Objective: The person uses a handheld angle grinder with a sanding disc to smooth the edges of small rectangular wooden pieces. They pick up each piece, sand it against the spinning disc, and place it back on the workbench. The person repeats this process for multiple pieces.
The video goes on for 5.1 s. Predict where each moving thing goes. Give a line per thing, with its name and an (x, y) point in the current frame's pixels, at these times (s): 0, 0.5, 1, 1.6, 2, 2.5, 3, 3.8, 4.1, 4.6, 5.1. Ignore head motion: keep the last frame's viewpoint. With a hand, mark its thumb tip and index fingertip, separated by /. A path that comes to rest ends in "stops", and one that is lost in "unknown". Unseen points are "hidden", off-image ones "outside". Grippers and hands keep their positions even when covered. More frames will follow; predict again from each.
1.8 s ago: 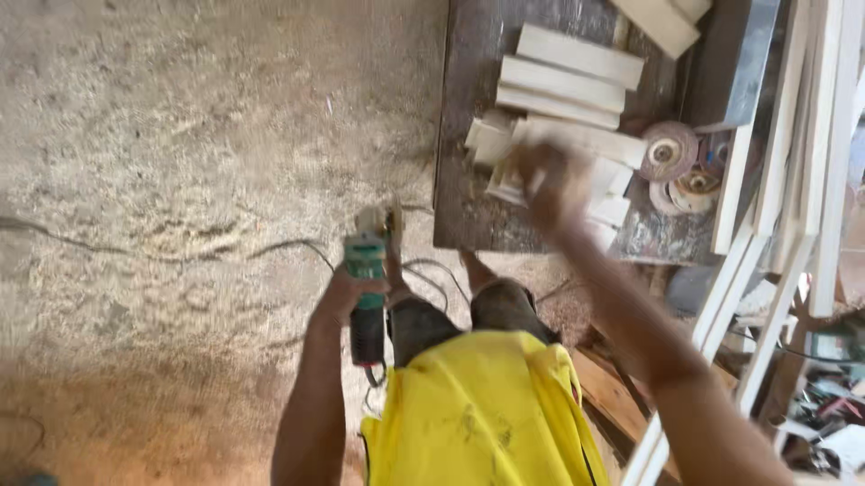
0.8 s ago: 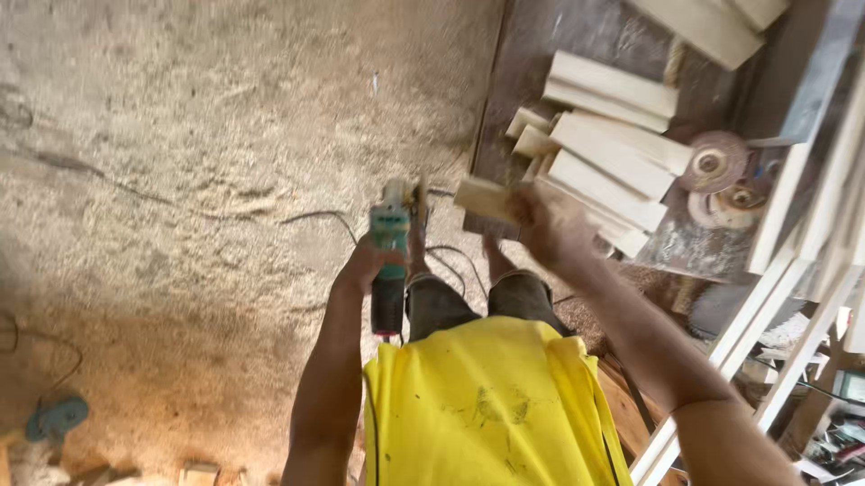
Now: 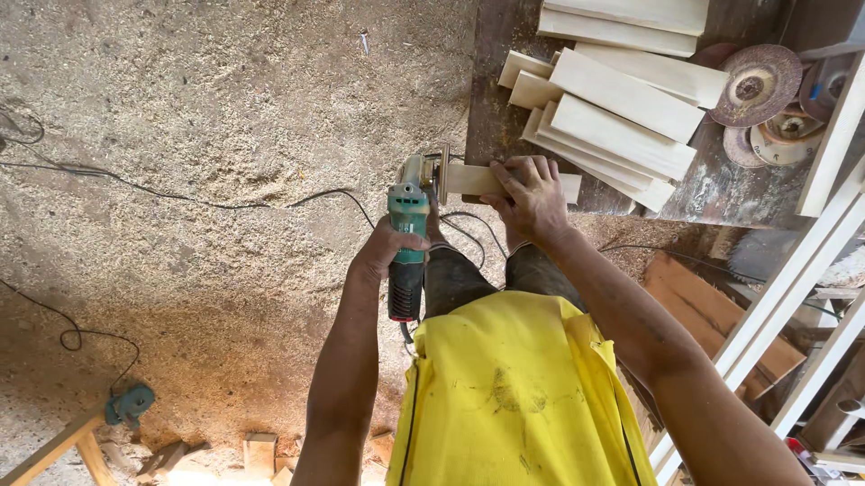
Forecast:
pale wooden slat: (514, 184) (512, 181) (541, 180) (520, 186) (510, 190) (513, 190) (514, 186) outside stops
pale wooden slat: (627, 12) (627, 12) (627, 12) (627, 12) (627, 12) (627, 12) (627, 12) (627, 12) (622, 4) (504, 199) (500, 175)
left hand: (421, 245)/(424, 222) (421, 241)/(423, 216) (417, 240)/(414, 213) (418, 250)/(421, 228) (423, 245)/(428, 223) (428, 246)/(431, 224) (426, 245)/(430, 223) (409, 245)/(404, 219) (412, 246)/(410, 221) (415, 240)/(418, 212) (417, 240)/(422, 219)
right hand: (485, 202)/(493, 165) (483, 203)/(494, 166) (529, 208)/(552, 185) (496, 204)/(517, 175) (486, 201)/(490, 169) (484, 202)/(487, 170) (483, 202)/(487, 169) outside (592, 30)/outside (483, 199)/(485, 163) (474, 193)/(479, 161)

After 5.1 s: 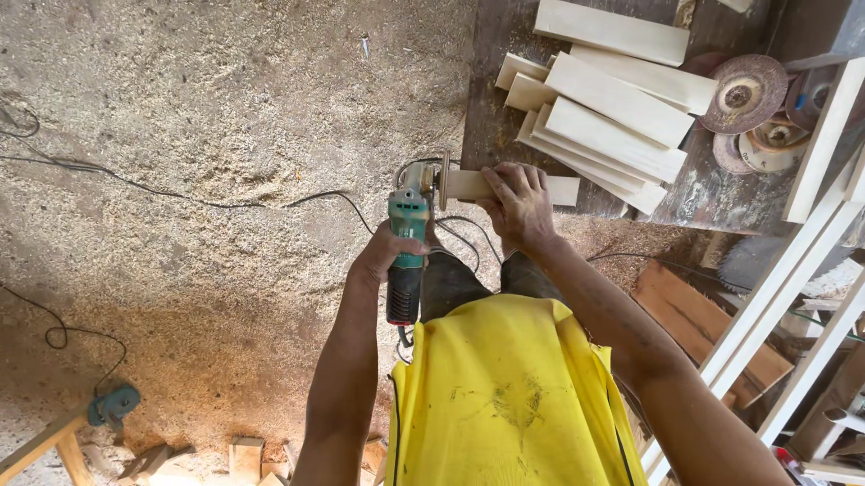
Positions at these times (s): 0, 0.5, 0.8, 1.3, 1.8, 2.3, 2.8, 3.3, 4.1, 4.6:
pale wooden slat: (512, 188) (508, 192) (509, 193) (549, 222) (525, 208) (515, 201) (512, 204) (512, 206) outside outside
pale wooden slat: (611, 31) (611, 31) (611, 31) (611, 31) (611, 31) (611, 31) (611, 31) (611, 31) (601, 34) outside
right hand: (478, 203)/(486, 171) (475, 203)/(485, 173) (476, 201)/(486, 170) (585, 192)/(575, 199) (486, 209)/(500, 170) (478, 206)/(484, 177) (475, 208)/(481, 178) (479, 201)/(483, 173) (583, 41)/(598, 10) (574, 2)/outside

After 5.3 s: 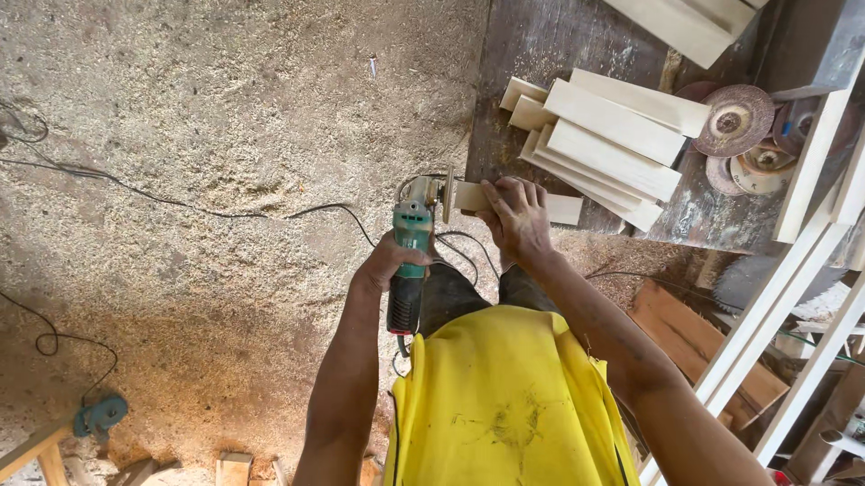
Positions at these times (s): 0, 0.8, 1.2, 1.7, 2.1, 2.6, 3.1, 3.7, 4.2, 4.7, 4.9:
pale wooden slat: (519, 204) (515, 202) (511, 218) (528, 201) (512, 202) (511, 207) (508, 208) (663, 51) (675, 31) stops
pale wooden slat: (615, 123) (615, 123) (615, 123) (615, 123) (615, 123) (615, 123) (615, 123) (615, 123) (589, 150) (520, 204) (518, 204)
right hand: (475, 215)/(480, 184) (474, 217)/(480, 187) (488, 214)/(507, 183) (538, 220)/(538, 238) (479, 218)/(485, 188) (477, 218)/(480, 189) (478, 219)/(482, 189) (609, 73)/(631, 40) (552, 162)/(556, 138) (495, 212)/(496, 186) (491, 213)/(495, 186)

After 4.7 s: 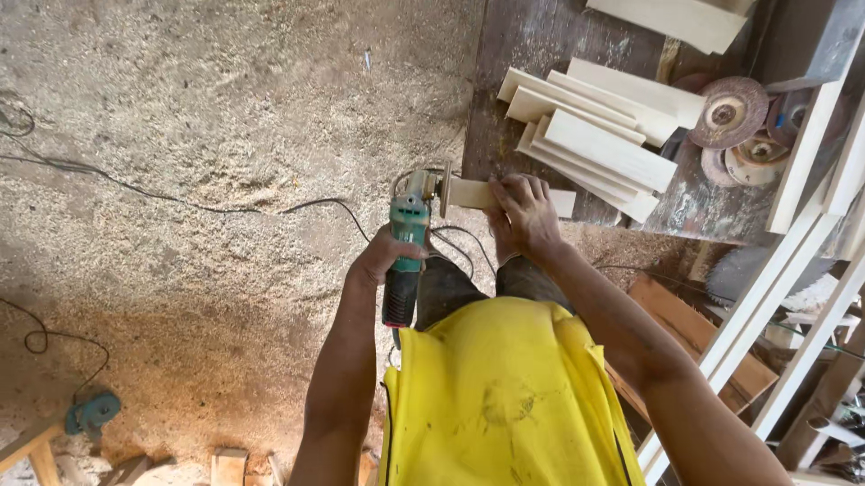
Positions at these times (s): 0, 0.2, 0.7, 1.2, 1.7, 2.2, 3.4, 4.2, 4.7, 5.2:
pale wooden slat: (512, 198) (511, 199) (508, 198) (561, 169) (516, 195) (509, 202) (667, 27) (669, 36) stops
pale wooden slat: (637, 92) (637, 92) (637, 92) (637, 92) (637, 92) (637, 92) (637, 92) (514, 214) (510, 202) (508, 203)
left hand: (420, 253)/(426, 234) (420, 253)/(426, 234) (422, 251)/(425, 232) (416, 249)/(415, 227) (416, 253)/(421, 229) (416, 257)/(421, 238) (412, 248)/(410, 226) (419, 252)/(425, 227) stops
right hand: (491, 207)/(491, 181) (486, 208)/(489, 181) (484, 210)/(489, 183) (538, 207)/(543, 195) (507, 216)/(511, 210) (483, 213)/(485, 187) (633, 65)/(645, 44) (504, 202)/(505, 193) (485, 214)/(490, 183) (486, 215)/(490, 185)

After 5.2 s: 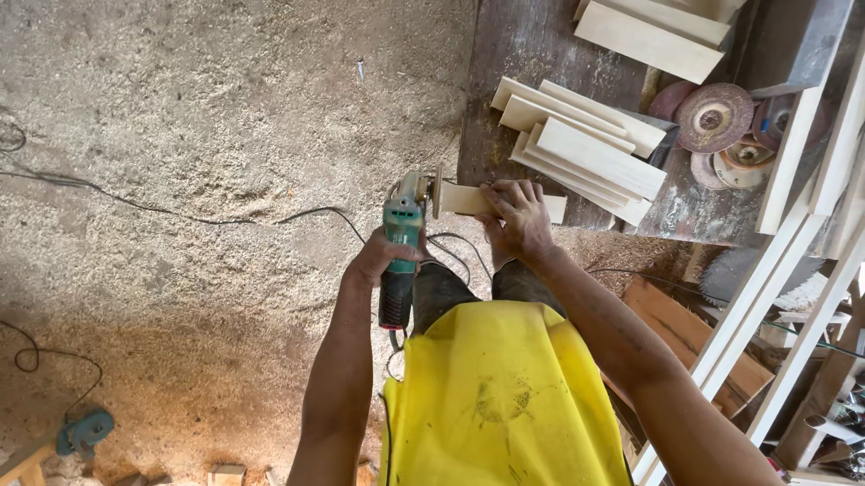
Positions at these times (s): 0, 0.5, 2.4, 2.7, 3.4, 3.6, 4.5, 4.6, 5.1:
pale wooden slat: (503, 204) (548, 188) (502, 196) (644, 82) (621, 72) stops
pale wooden slat: (601, 158) (601, 158) (601, 158) (601, 158) (532, 206) (507, 198) (501, 196) (502, 196) (529, 225)
right hand: (481, 218)/(485, 189) (529, 216)/(542, 195) (475, 213)/(479, 187) (588, 87)/(596, 69) (516, 206)/(510, 179) (478, 211)/(484, 184) (468, 203)/(475, 177) (467, 202)/(474, 174) (562, 199)/(556, 206)

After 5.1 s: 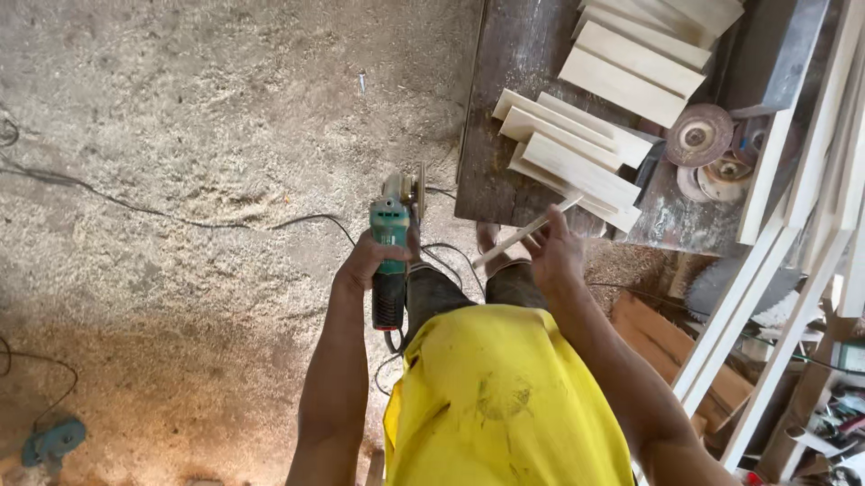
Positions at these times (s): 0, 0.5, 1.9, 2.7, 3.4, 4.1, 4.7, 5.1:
pale wooden slat: (527, 231) (518, 190) (604, 141) (647, 94) stops
pale wooden slat: (581, 170) (581, 170) hidden (501, 210) (498, 208) (526, 218) (511, 205) (504, 208)
right hand: (557, 208)/(551, 214) (483, 220)/(507, 188) (547, 141)/(551, 123) (470, 223)/(479, 194) (467, 220)/(479, 191) (557, 211)/(544, 215) (473, 215)/(480, 189) (469, 219)/(476, 191)

